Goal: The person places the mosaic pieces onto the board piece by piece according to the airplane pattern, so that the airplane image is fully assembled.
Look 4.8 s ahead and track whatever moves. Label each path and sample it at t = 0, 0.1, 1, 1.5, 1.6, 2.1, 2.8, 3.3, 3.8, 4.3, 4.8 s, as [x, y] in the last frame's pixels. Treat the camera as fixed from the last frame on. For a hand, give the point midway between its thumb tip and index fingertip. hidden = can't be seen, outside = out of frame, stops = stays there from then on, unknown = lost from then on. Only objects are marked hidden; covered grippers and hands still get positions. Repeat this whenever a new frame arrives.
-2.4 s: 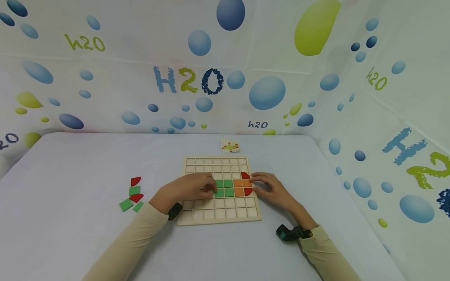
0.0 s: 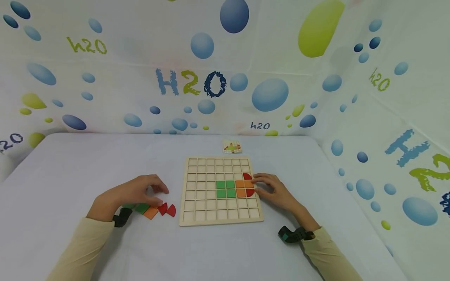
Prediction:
orange square tile: hidden hidden [159, 197] [162, 195] [164, 194] [173, 196] [187, 199] [201, 200] [213, 201] [215, 203] [219, 203]
left hand: [161, 199] [161, 199] [156, 199] [160, 198] [161, 197] [170, 198] [183, 201] [198, 202] [210, 202] [212, 205] [216, 205]

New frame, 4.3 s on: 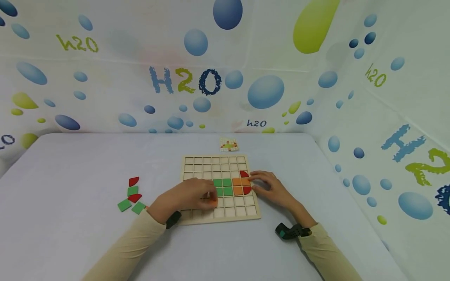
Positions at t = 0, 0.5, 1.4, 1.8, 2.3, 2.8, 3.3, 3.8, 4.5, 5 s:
orange square tile: [148, 215] [148, 215] [148, 215] [148, 215] [148, 215] [148, 215] [148, 215] [149, 215] [152, 208] [155, 203]
left hand: [209, 204] [213, 204] [207, 203] [196, 201] [179, 198] [167, 201] [154, 207] [152, 211] [150, 209] [153, 205]

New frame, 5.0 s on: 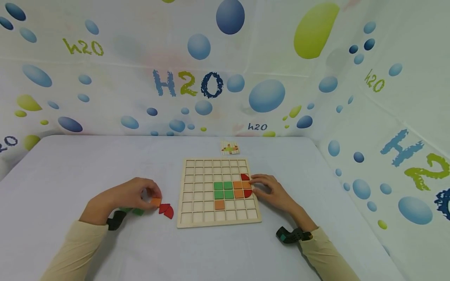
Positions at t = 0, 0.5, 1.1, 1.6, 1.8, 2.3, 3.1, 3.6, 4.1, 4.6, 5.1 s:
orange square tile: [155, 202] [162, 196] [176, 192] [188, 189] [192, 188] [200, 185] [211, 178] [212, 178] [214, 178] [218, 178] [218, 178]
left hand: [153, 205] [160, 198] [173, 194] [184, 192] [188, 191] [197, 187] [209, 179] [210, 179] [211, 178] [213, 179] [207, 179]

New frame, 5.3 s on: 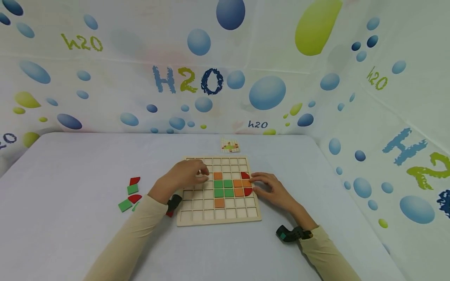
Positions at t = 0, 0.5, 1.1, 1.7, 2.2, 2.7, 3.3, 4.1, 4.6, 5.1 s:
red quarter-circle tile: [171, 214] [171, 214] [171, 214] [171, 214] [171, 214] [170, 211] [171, 208] [174, 203] [178, 201] [184, 201]
left hand: [202, 178] [192, 184] [180, 189] [172, 194] [166, 205] [165, 208] [166, 208] [167, 203] [171, 200] [177, 200]

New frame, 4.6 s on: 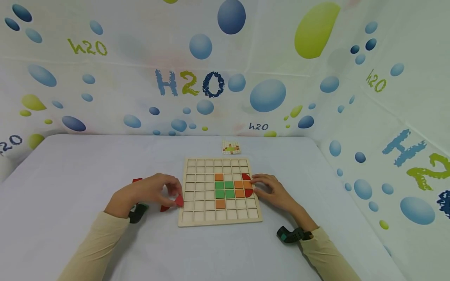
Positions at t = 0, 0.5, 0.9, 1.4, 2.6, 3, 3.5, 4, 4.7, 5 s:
red quarter-circle tile: [179, 201] [186, 202] [190, 204] [194, 206] [214, 212] [216, 215] [215, 215] [217, 213] [217, 216] [215, 217]
left hand: [173, 201] [179, 201] [184, 205] [187, 206] [207, 212] [209, 216] [211, 216] [211, 216] [215, 213] [210, 217]

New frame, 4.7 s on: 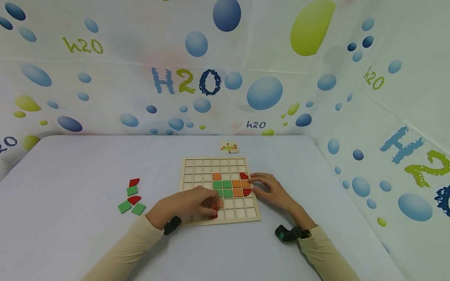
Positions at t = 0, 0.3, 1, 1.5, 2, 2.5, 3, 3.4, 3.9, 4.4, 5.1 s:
left hand: [212, 212] [207, 216] [211, 216] [213, 217] [214, 215] [214, 214] [210, 212] [201, 203] [188, 194] [173, 194] [160, 205]

